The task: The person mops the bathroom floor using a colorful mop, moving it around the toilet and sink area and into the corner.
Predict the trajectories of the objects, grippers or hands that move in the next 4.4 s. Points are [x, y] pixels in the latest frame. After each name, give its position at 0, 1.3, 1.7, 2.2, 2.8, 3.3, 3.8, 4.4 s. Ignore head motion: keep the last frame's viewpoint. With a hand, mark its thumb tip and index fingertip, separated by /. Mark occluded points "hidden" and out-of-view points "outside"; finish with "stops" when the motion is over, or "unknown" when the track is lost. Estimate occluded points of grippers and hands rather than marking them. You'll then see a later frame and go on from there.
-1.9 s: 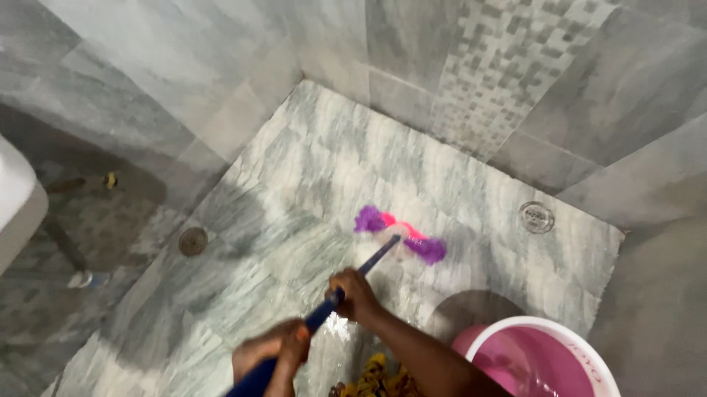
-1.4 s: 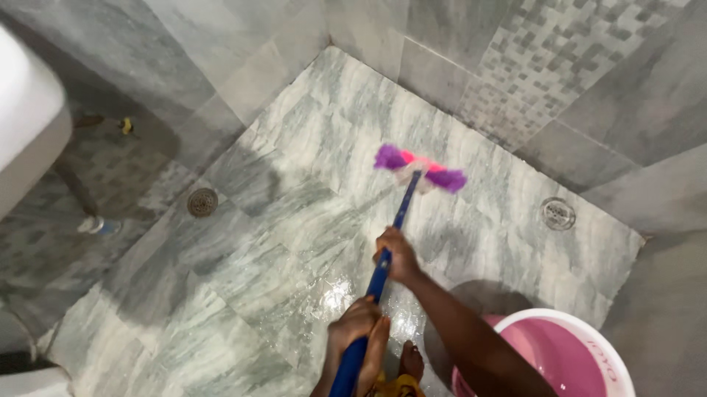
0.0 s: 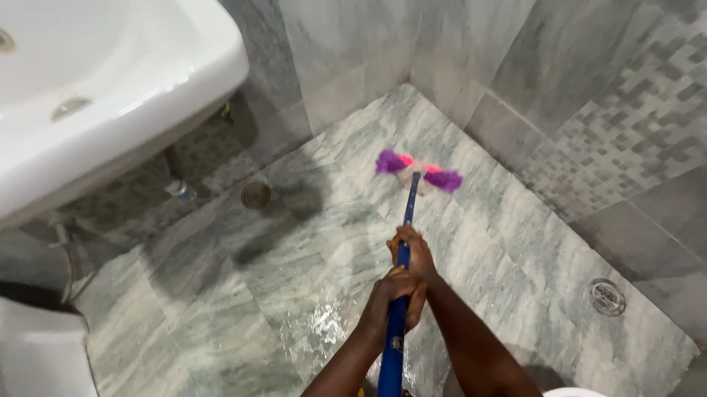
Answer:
purple and pink mop with blue handle: [407, 229] [336, 335] [329, 333] [310, 292] [302, 308] [305, 277] [308, 291] [313, 279]
left hand: [417, 289]/[404, 308] outside outside [324, 389]/outside outside [328, 351]/[329, 369] [324, 363]/[330, 356] [336, 345]/[341, 351]
right hand: [389, 244]/[396, 236] [317, 361]/[334, 368] [313, 360]/[330, 367] [300, 324]/[317, 326] [292, 340]/[307, 347] [294, 305]/[309, 306] [294, 319]/[301, 308] [303, 302]/[316, 301]

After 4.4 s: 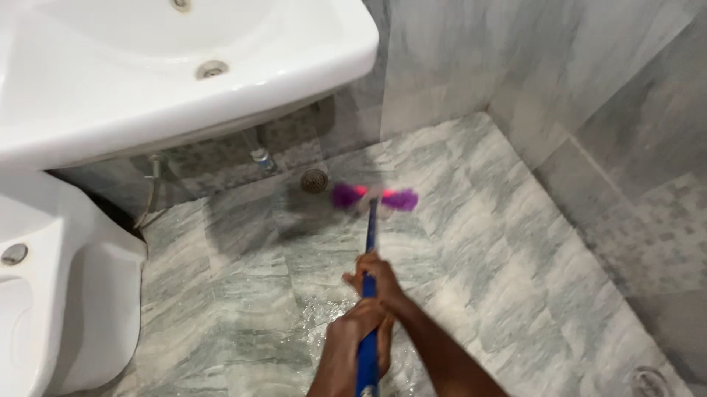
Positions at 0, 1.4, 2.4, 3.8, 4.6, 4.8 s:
purple and pink mop with blue handle: [370, 256] [362, 205] [359, 219] [309, 241] [292, 235] [280, 242]
left hand: [386, 316]/[388, 324] [361, 232]/[365, 240] [361, 267]/[357, 271] [300, 306]/[297, 320] [298, 299]/[294, 310] [284, 316]/[276, 321]
right hand: [349, 275]/[361, 279] [346, 220]/[356, 225] [347, 251]/[359, 251] [305, 269]/[318, 266] [293, 267]/[301, 260] [278, 273]/[288, 265]

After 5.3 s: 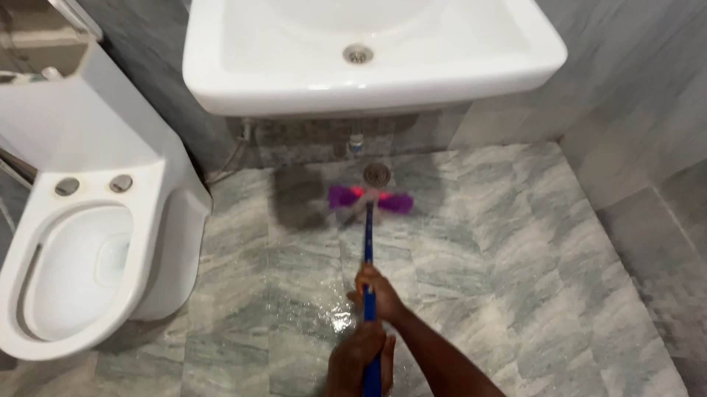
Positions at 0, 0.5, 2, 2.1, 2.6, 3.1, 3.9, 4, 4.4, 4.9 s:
purple and pink mop with blue handle: [368, 265] [351, 243] [289, 295] [289, 288] [279, 326] [244, 279] [146, 366] [138, 366] [124, 342] [121, 303]
left hand: [389, 344]/[385, 351] [368, 288]/[364, 292] [279, 367]/[282, 367] [278, 356]/[281, 368] outside [229, 350]/[230, 359] outside outside outside [15, 295]/[23, 331]
right hand: [347, 300]/[360, 294] [328, 265]/[343, 267] [272, 336]/[293, 330] [276, 325]/[293, 319] [281, 357]/[292, 350] [255, 304]/[260, 299] [169, 385]/[199, 373] [165, 373]/[190, 363] [160, 345]/[180, 337] [165, 288]/[187, 286]

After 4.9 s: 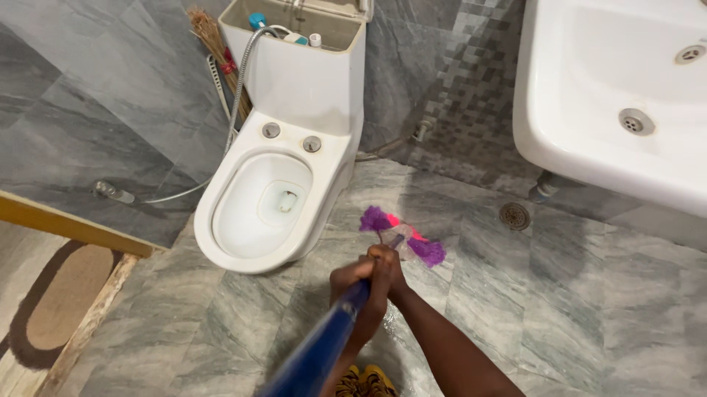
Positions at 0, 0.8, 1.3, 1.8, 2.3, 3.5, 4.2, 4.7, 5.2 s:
purple and pink mop with blue handle: [373, 268] [377, 247] [362, 214] [350, 213] [372, 204] [350, 183] [344, 195] [326, 220] [349, 188]
left hand: [387, 256]/[380, 281] [400, 243]/[379, 265] [388, 238]/[370, 255] [391, 225]/[376, 240] [406, 234]/[391, 248] [348, 217]/[339, 233] [343, 226]/[333, 234] [317, 244]/[305, 245] [332, 210]/[317, 221]
right hand: [367, 258]/[379, 263] [404, 247]/[381, 248] [380, 237]/[363, 229] [375, 225]/[360, 230] [362, 216]/[374, 225] [340, 200]/[348, 201] [337, 212]/[347, 218] [317, 246]/[325, 246] [342, 215]/[351, 216]

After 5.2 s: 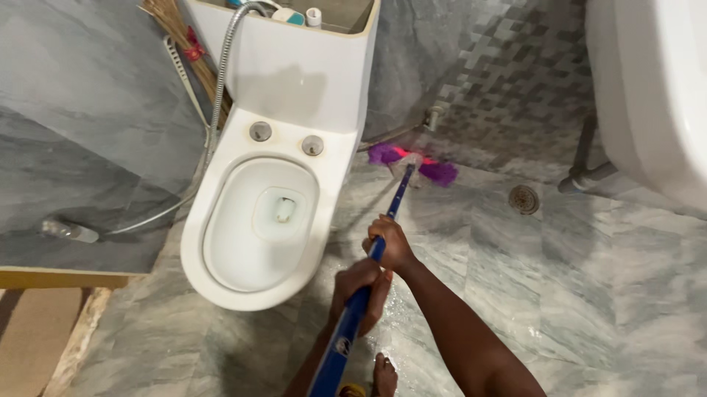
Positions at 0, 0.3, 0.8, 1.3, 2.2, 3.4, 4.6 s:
purple and pink mop with blue handle: [387, 224] [376, 256] [366, 276] [377, 273] [391, 257] [397, 276] [375, 307]
left hand: [388, 273]/[372, 289] [379, 326]/[361, 319] [363, 338]/[348, 360] [386, 327]/[368, 327] [392, 300]/[378, 314] [415, 349]/[397, 358] outside
right hand: [368, 243]/[380, 245] [350, 282]/[360, 279] [338, 287]/[353, 297] [351, 279]/[367, 286] [371, 252]/[383, 260] [367, 282]/[381, 285] [355, 315]/[368, 313]

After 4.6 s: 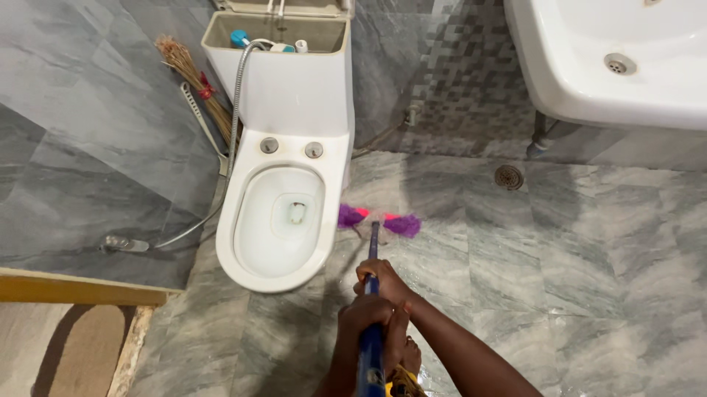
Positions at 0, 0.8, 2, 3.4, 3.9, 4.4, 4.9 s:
purple and pink mop with blue handle: [372, 264] [368, 277] [398, 298] [418, 309] [412, 384] [389, 326] [368, 337]
left hand: [404, 320]/[385, 324] [392, 357]/[377, 357] [433, 330]/[418, 350] [461, 385]/outside outside outside outside
right hand: [361, 287]/[372, 281] [358, 283]/[365, 286] [378, 308]/[385, 308] [395, 308]/[404, 313] [388, 373]/[403, 376] [373, 327]/[383, 329] [353, 347]/[368, 343]

